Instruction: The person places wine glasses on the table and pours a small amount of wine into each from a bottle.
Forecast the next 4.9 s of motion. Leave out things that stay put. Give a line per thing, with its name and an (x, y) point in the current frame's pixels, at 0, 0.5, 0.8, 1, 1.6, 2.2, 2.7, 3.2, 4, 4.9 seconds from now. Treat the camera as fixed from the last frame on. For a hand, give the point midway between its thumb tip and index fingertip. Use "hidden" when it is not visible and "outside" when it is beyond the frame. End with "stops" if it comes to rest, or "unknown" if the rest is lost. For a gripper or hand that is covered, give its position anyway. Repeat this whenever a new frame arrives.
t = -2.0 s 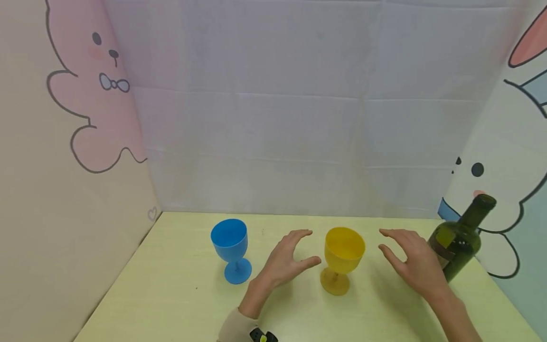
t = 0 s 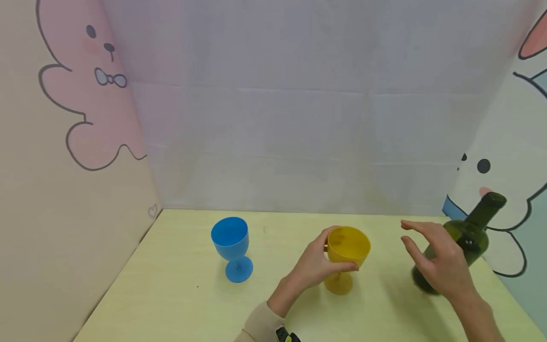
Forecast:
right hand: (403, 232) (419, 235) (429, 236) (435, 238) (461, 237) (478, 240) (472, 242) (460, 239) stops

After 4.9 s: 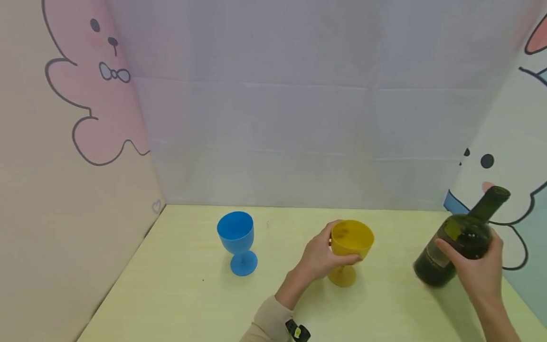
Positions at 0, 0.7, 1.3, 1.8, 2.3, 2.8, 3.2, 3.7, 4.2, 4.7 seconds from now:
dark green wine bottle: (462, 237) (464, 233) (461, 230) (457, 227) (458, 228) (453, 229) (452, 234) (452, 240) (452, 238) (449, 236)
right hand: (460, 233) (461, 228) (456, 224) (452, 222) (454, 227) (446, 226) (437, 229) (432, 232) (430, 232) (417, 231)

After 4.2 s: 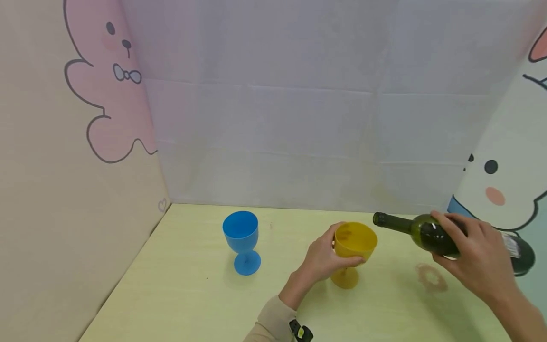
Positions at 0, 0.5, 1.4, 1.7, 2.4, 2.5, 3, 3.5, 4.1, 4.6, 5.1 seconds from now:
right hand: (432, 234) (420, 234) (432, 239) (430, 239) (431, 238) (432, 238) (431, 238) (429, 238) stops

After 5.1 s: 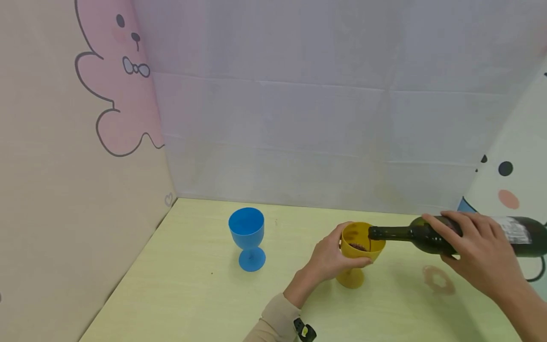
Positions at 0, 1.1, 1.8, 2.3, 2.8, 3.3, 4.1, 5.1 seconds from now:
dark green wine bottle: (458, 236) (456, 233) (456, 230) (458, 227) (459, 233) (457, 241) (459, 249) (453, 246)

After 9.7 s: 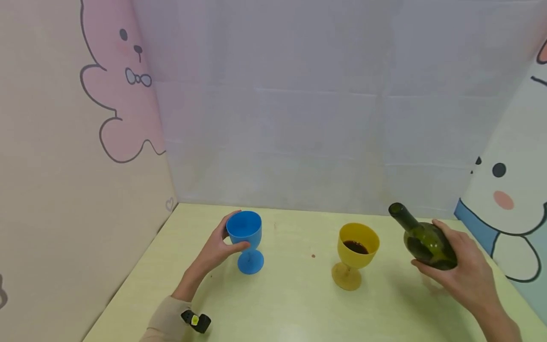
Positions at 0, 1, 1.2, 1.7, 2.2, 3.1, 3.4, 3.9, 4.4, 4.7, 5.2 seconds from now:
dark green wine bottle: (432, 246) (410, 218) (403, 212) (379, 205) (367, 200) (342, 196) (334, 194) (326, 195) (317, 200) (312, 201) (311, 204)
right hand: (422, 243) (401, 217) (394, 210) (368, 204) (352, 201) (327, 197) (319, 196) (310, 197) (301, 202) (297, 205) (294, 208)

